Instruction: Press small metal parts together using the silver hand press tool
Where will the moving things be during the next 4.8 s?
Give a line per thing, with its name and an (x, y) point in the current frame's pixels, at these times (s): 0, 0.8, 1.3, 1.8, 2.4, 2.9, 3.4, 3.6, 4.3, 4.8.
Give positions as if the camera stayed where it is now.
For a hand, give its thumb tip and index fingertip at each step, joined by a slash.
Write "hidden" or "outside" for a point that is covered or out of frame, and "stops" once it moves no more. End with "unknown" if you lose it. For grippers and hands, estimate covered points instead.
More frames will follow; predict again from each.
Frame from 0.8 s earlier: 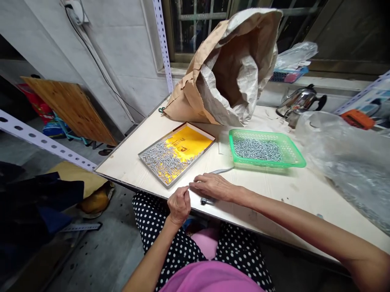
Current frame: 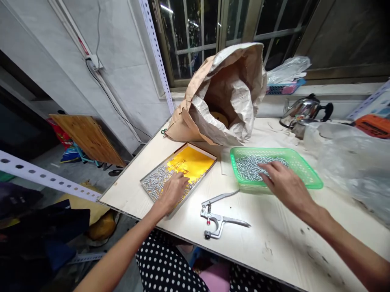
small metal pin: hidden hidden (204, 213) (204, 213) (212, 223) (211, 222) (211, 224) (210, 224) (211, 232) (212, 233)
left hand: (186, 180)/(188, 181) (185, 184)/(186, 187) (197, 216)/(197, 221) (196, 219)/(197, 220) (216, 220)/(209, 224) (214, 220)/(208, 226) (212, 221)/(209, 227) (212, 224)/(209, 229) (217, 231)/(210, 235) (213, 232)/(211, 236)
right hand: (261, 172)/(257, 167) (232, 224)/(225, 215) (234, 218)/(230, 217) (235, 217)/(231, 218) (235, 216)/(231, 219) (234, 217)/(232, 220) (234, 216)/(232, 220) (234, 217)/(232, 221) (234, 198)/(230, 196) (242, 199)/(240, 202)

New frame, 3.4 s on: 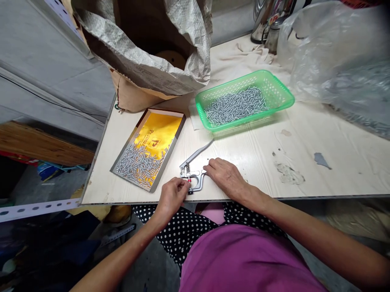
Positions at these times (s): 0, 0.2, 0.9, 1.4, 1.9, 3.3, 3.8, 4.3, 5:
silver hand press tool: (197, 173) (197, 173) (197, 179) (201, 180) (203, 182) (210, 171) (208, 167) (200, 165) (201, 165)
small metal pin: (190, 185) (189, 185) (191, 192) (193, 192) (193, 192) hidden hidden hidden hidden
left hand: (190, 183)/(189, 188) (191, 184)/(190, 190) (196, 189)/(191, 194) (194, 191)/(193, 195) (195, 190)/(192, 194) (216, 173)/(214, 165) (214, 170)/(213, 161) (232, 208)/(222, 185) (242, 212)/(227, 185)
right hand: (209, 170)/(209, 174) (210, 170)/(209, 174) (207, 153)/(204, 152) (215, 151)/(214, 154) (217, 182)/(213, 155) (214, 174)/(216, 164) (214, 172)/(217, 162) (197, 179)/(194, 178) (172, 186)/(173, 189)

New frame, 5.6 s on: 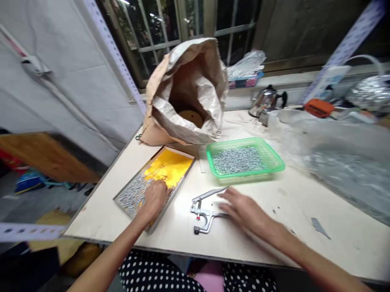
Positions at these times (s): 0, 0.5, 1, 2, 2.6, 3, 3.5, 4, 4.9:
silver hand press tool: (208, 213) (211, 212) (211, 211) (212, 225) (213, 227) (215, 225) (217, 225) (217, 227) (211, 226)
small metal pin: hidden (198, 211) (201, 221) (203, 240) (204, 240) hidden hidden hidden (198, 233)
left hand: (170, 187)/(166, 192) (196, 207)/(193, 212) (205, 219)/(198, 226) (208, 239)/(199, 244) (209, 239)/(200, 243) (214, 234)/(211, 219) (226, 228)/(223, 212) (225, 229)/(222, 209) (197, 231)/(193, 236)
right hand: (225, 203)/(221, 199) (226, 215)/(222, 217) (225, 214)/(223, 217) (225, 233)/(219, 203) (225, 232)/(222, 206) (225, 229)/(224, 213) (229, 226)/(230, 216) (228, 227)/(227, 211) (222, 229)/(224, 233)

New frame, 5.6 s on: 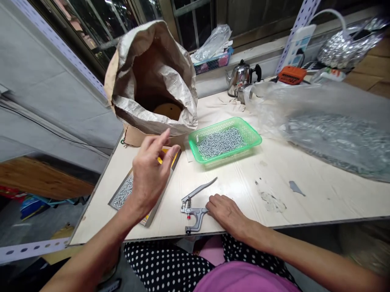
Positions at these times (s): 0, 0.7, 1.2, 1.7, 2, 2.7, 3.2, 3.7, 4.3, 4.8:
left hand: (175, 149)/(173, 138) (161, 184)/(161, 184) (156, 184)/(158, 184) (154, 170)/(153, 177) (155, 174)/(156, 176) (192, 217)/(189, 220) (195, 222)/(190, 225) stops
right hand: (211, 209)/(211, 213) (209, 210)/(211, 214) (209, 210)/(211, 214) (209, 210)/(210, 215) (209, 210)/(211, 214) (212, 209)/(212, 213) (212, 210)/(212, 213) (210, 182)/(208, 184) (212, 186)/(213, 190) (216, 221)/(217, 198)

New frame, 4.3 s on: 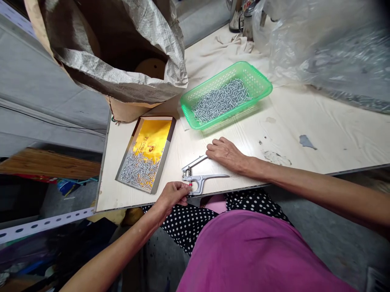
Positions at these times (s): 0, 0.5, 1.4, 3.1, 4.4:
silver hand press tool: (199, 178) (202, 179) (198, 174) hidden (189, 170)
left hand: (197, 188)/(190, 192) (196, 187)/(191, 192) (205, 169)/(201, 167) unknown
right hand: (210, 153)/(211, 157) (215, 184)/(214, 164) (205, 164)/(206, 166) (149, 166)/(152, 166) (204, 170)/(203, 171)

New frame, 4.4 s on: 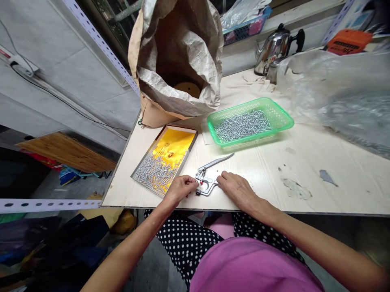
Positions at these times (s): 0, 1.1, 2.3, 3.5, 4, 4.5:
silver hand press tool: (208, 180) (211, 182) (212, 190) (213, 184) (205, 188) (205, 180)
small metal pin: (198, 187) (201, 190) (203, 200) hidden (198, 195) hidden
left hand: (198, 184)/(197, 186) (205, 190)/(197, 194) (206, 199)/(197, 205) (219, 186)/(218, 171) (240, 212)/(235, 191) (241, 216)/(231, 184)
right hand: (222, 183)/(220, 184) (225, 184)/(221, 187) (223, 191)/(214, 171) (222, 184)/(223, 172) (221, 163)/(222, 164) unknown

